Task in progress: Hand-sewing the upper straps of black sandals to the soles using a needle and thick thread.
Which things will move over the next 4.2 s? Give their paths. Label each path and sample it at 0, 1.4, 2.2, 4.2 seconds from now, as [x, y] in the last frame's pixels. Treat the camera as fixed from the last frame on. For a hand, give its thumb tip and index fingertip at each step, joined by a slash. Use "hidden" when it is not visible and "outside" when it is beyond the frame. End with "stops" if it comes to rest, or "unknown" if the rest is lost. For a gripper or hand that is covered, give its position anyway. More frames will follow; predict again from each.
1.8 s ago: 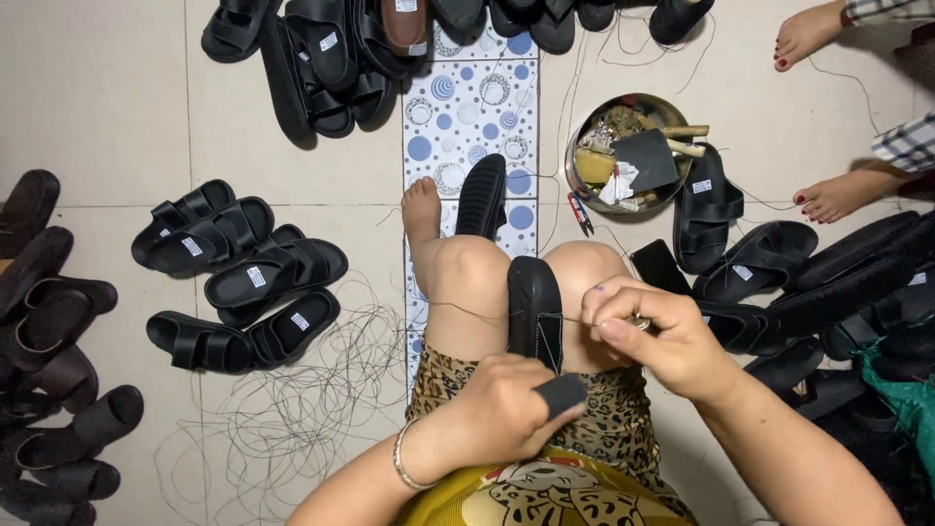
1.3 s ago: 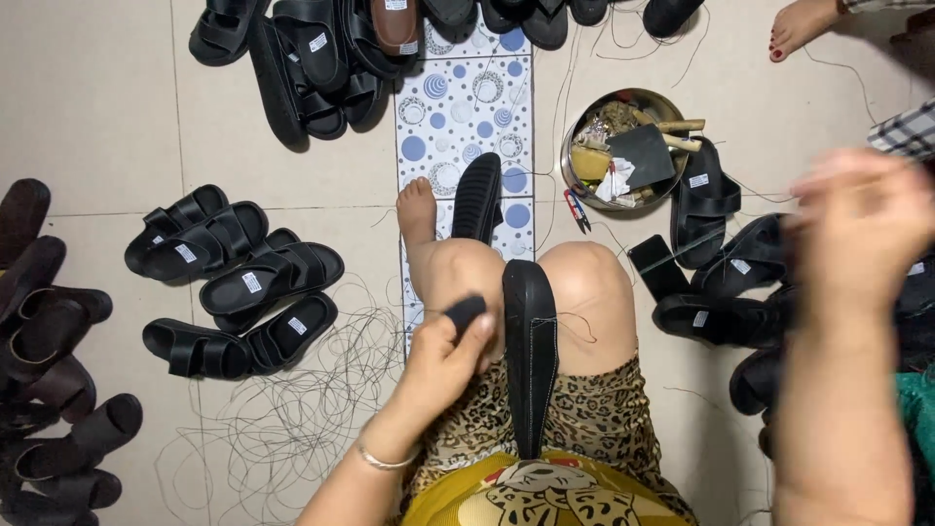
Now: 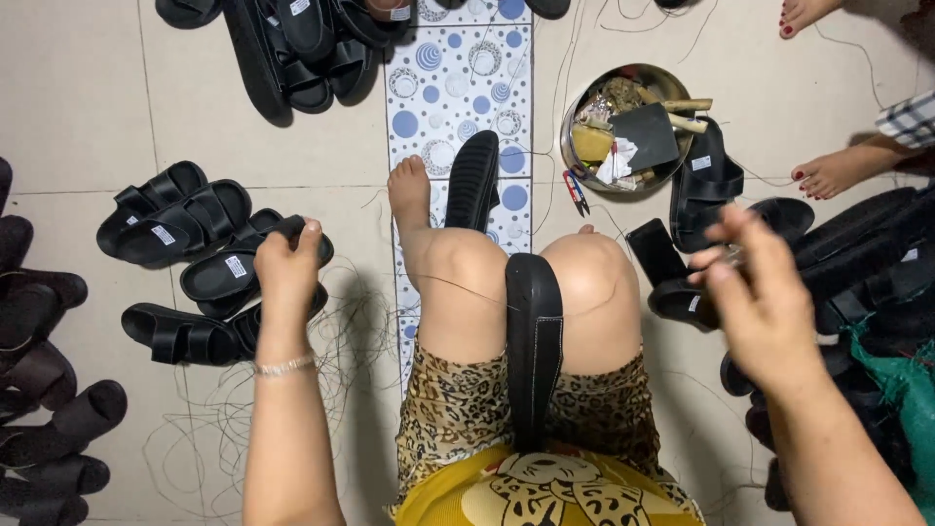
wooden-handled sewing awl: [730, 257] [578, 324] [715, 360] hidden
thick dark thread: [465, 289] [523, 315] [522, 327] [569, 312]
left hand: [318, 225]/[312, 239] [516, 334]/[499, 333] [483, 333]/[496, 316] [520, 367]/[507, 387]
right hand: [710, 269]/[716, 219] [565, 336]/[556, 301] [707, 368]/[676, 321] [765, 310]/[745, 286]

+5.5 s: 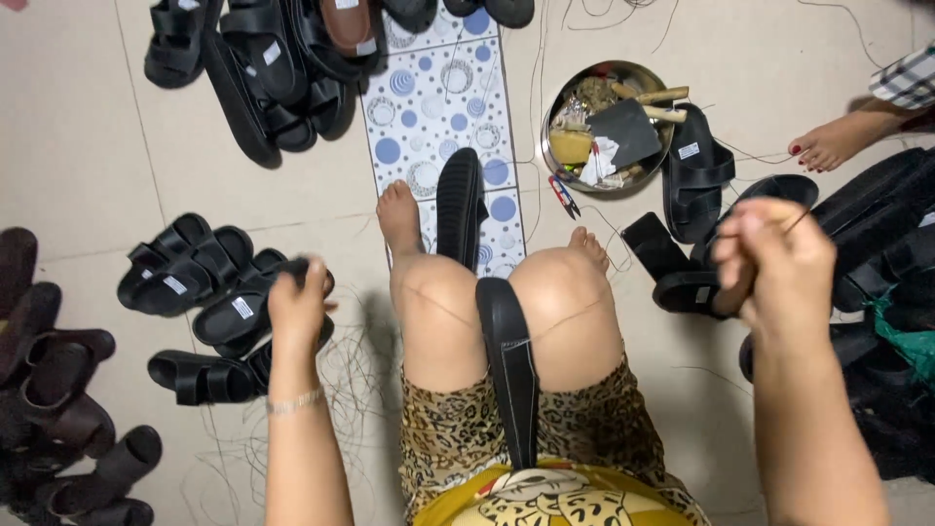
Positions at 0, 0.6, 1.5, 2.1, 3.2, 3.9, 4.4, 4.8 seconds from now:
black sandal: [510, 368] [510, 368] [506, 383] [501, 407] [501, 407] [501, 407] [508, 398] [509, 393]
wooden-handled sewing awl: hidden hidden [646, 371] hidden hidden [586, 395] [657, 369] [663, 389]
red thread snips: hidden hidden [681, 291] [518, 364] [557, 343] [552, 367] [576, 342] [600, 317]
thick dark thread: [573, 314] [545, 370] [398, 326] [468, 396] hidden [475, 373] [468, 393] hidden
left hand: [321, 257]/[329, 268] [385, 330]/[367, 344] [545, 369]/[522, 348] [446, 379]/[458, 390] [484, 418]/[472, 383] [460, 390]/[462, 380] [448, 411]/[446, 439] [459, 360]/[459, 352]
right hand: [724, 219]/[720, 213] [598, 157]/[604, 153] [669, 313]/[678, 277] [520, 381]/[524, 346] [573, 346]/[557, 333] [543, 381]/[537, 340] [544, 360]/[529, 342] [589, 346]/[578, 304]

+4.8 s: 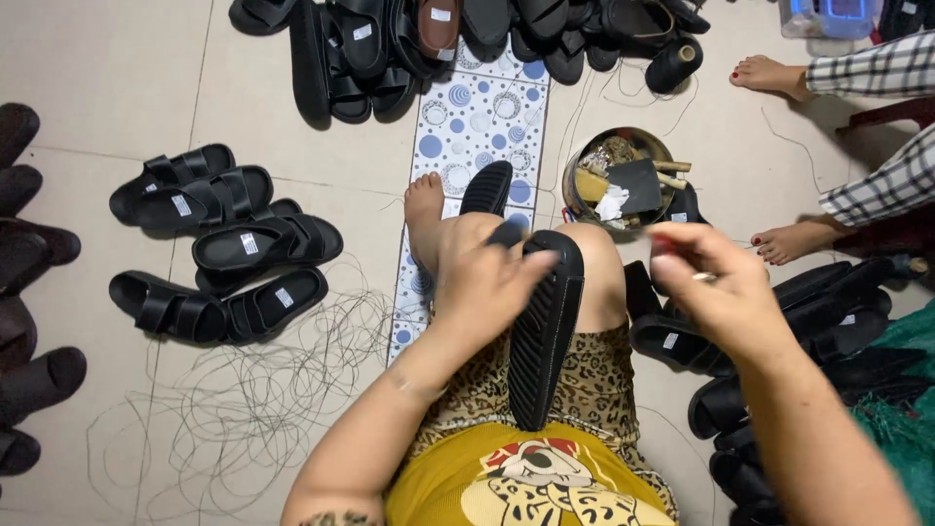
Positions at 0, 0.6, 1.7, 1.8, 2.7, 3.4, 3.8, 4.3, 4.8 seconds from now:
black sandal: [544, 330] [521, 295] [173, 205] [200, 221] stops
black sandal: [485, 191] [485, 191] [485, 191] [485, 191] [485, 198] [504, 272] [542, 307] [547, 294] [546, 283]
wooden-handled sewing awl: [687, 331] [675, 371] [649, 353] [649, 349] [616, 248] [666, 317] [651, 343] [608, 384] [585, 364]
red thread snips: [662, 245] [686, 304] [643, 289] [644, 288] [617, 207] hidden hidden hidden hidden
white sticker label: hidden hidden hidden hidden hidden [540, 180] [538, 218] [541, 213] [535, 210]
left hand: [546, 254]/[530, 264] [531, 374]/[507, 352] [196, 258]/[235, 264] [338, 235]/[339, 242] [486, 159]/[465, 173] [460, 226]/[537, 265] [525, 378]/[518, 332] [541, 379]/[527, 286] [554, 384]/[533, 286]
right hand: [649, 267]/[642, 238] [687, 315]/[675, 298] [645, 300]/[640, 285] [648, 302]/[637, 285] [617, 204]/[615, 204] [682, 263]/[678, 257] [660, 329]/[654, 288] [610, 380]/[575, 343] [625, 392]/[576, 351]

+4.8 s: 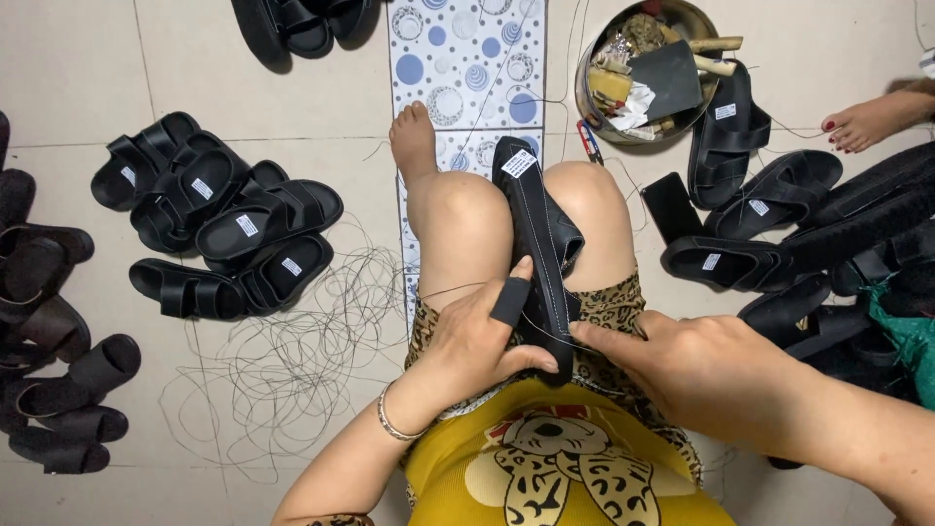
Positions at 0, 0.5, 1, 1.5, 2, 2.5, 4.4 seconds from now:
black sandal: [541, 251] [536, 255] [536, 297] [540, 276] [546, 270] [537, 265] [537, 285]
wooden-handled sewing awl: [592, 342] [570, 327] [584, 361] [572, 327] [585, 332] hidden hidden
thick dark thread: [460, 286] [460, 286] [468, 345] [483, 339] [465, 299] [450, 309] [598, 324]
white sticker label: [519, 162] [516, 162] [508, 197] [512, 174] [518, 174] [511, 179] [397, 110]
left hand: [556, 367]/[523, 261] [548, 355]/[521, 262] [486, 416]/[486, 336] [459, 370]/[462, 367] [553, 359]/[546, 368] [571, 371]/[562, 382] [184, 297]/[197, 336]
right hand: [638, 372]/[581, 328] [567, 336]/[568, 316] [651, 392]/[613, 404] [561, 332]/[555, 296] [583, 345]/[581, 328] [590, 345]/[576, 321] outside

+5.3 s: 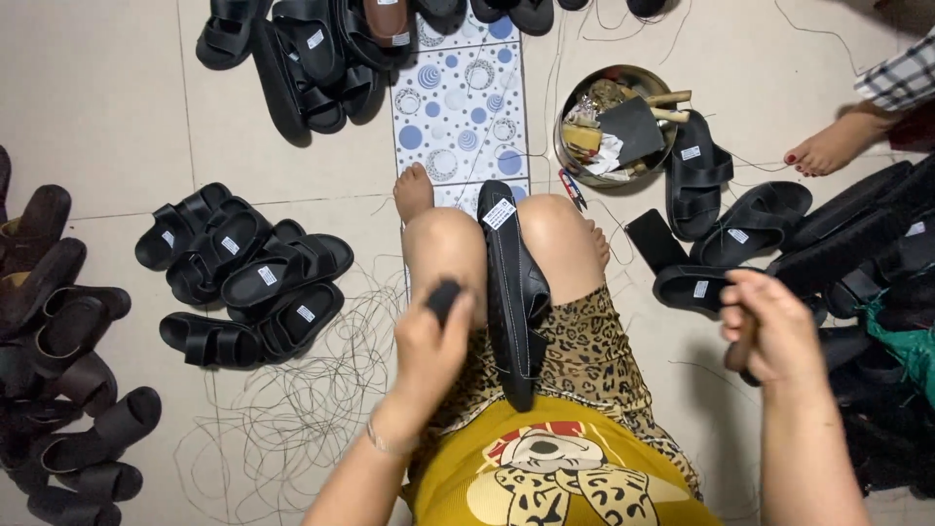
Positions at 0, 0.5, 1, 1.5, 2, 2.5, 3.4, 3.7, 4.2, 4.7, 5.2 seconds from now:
black sandal: [511, 292] [516, 300] [512, 285] [512, 285] [517, 279] [514, 270] [508, 263] [508, 275] [498, 277] [513, 277] [517, 273]
wooden-handled sewing awl: [739, 345] [695, 341] [685, 313] [592, 368] [576, 382] [565, 376] [529, 354] [550, 348] [670, 370] [596, 360] [579, 386]
thick dark thread: [489, 324] [493, 332] [496, 339] [498, 344] hidden hidden hidden [465, 355] [496, 348] [538, 351] [536, 359]
left hand: [468, 299]/[468, 301] [491, 220]/[488, 228] [302, 161]/[302, 144] [350, 206]/[337, 184] [523, 396]/[500, 301] [538, 382]/[502, 305] [534, 383]/[500, 298] [485, 397]/[493, 378] [489, 353]/[495, 335] [561, 399]/[497, 314] [556, 375]/[500, 313]
right hand: [742, 284]/[734, 276] [685, 293]/[675, 287] [689, 289]/[678, 267] [589, 368]/[552, 336] [580, 396]/[545, 362] [592, 399]/[545, 361] [548, 359]/[528, 354] [551, 361]/[540, 332] [659, 392]/[629, 335] [580, 385]/[571, 347] [583, 382]/[562, 357]

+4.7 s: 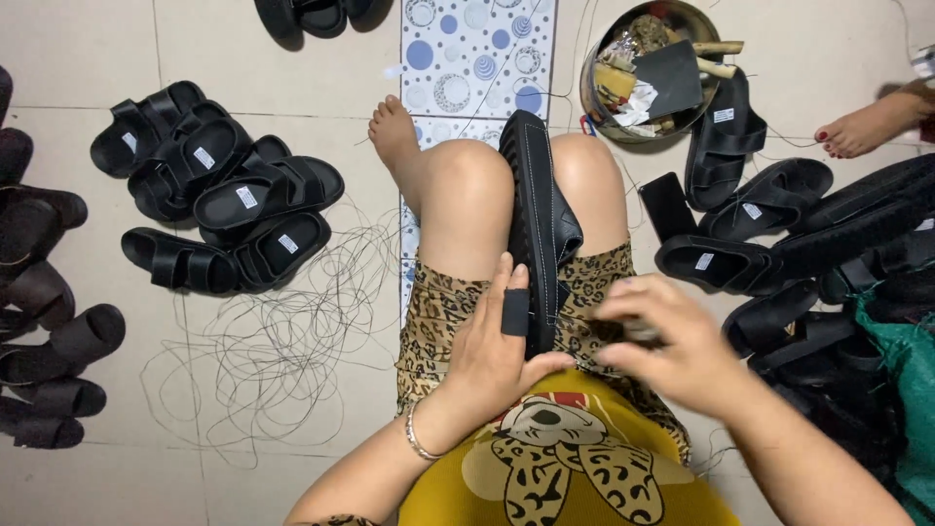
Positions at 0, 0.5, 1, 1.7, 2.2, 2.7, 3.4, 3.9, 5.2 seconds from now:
wooden-handled sewing awl: [621, 332] [595, 356] [598, 351] [602, 341] [683, 274] [598, 339] [560, 309] [584, 317] [611, 316]
thick dark thread: [573, 319] [564, 326] [569, 316] [503, 249] [488, 284] [540, 300] [540, 300] [554, 304] [557, 315]
left hand: [575, 367]/[519, 271] [569, 340]/[521, 269] [542, 352]/[512, 296] [392, 181]/[415, 169] [354, 197]/[354, 226] [545, 348]/[522, 248] [552, 344]/[520, 249] [537, 330]/[537, 333] [553, 392]/[531, 386]
right hand: [600, 355]/[594, 314] [600, 351]/[581, 323] outside/[931, 246] [592, 379]/[563, 363] [667, 243]/[675, 210] [603, 344]/[565, 310] [554, 316]/[548, 299] [593, 322]/[569, 298] [595, 318]/[598, 335]

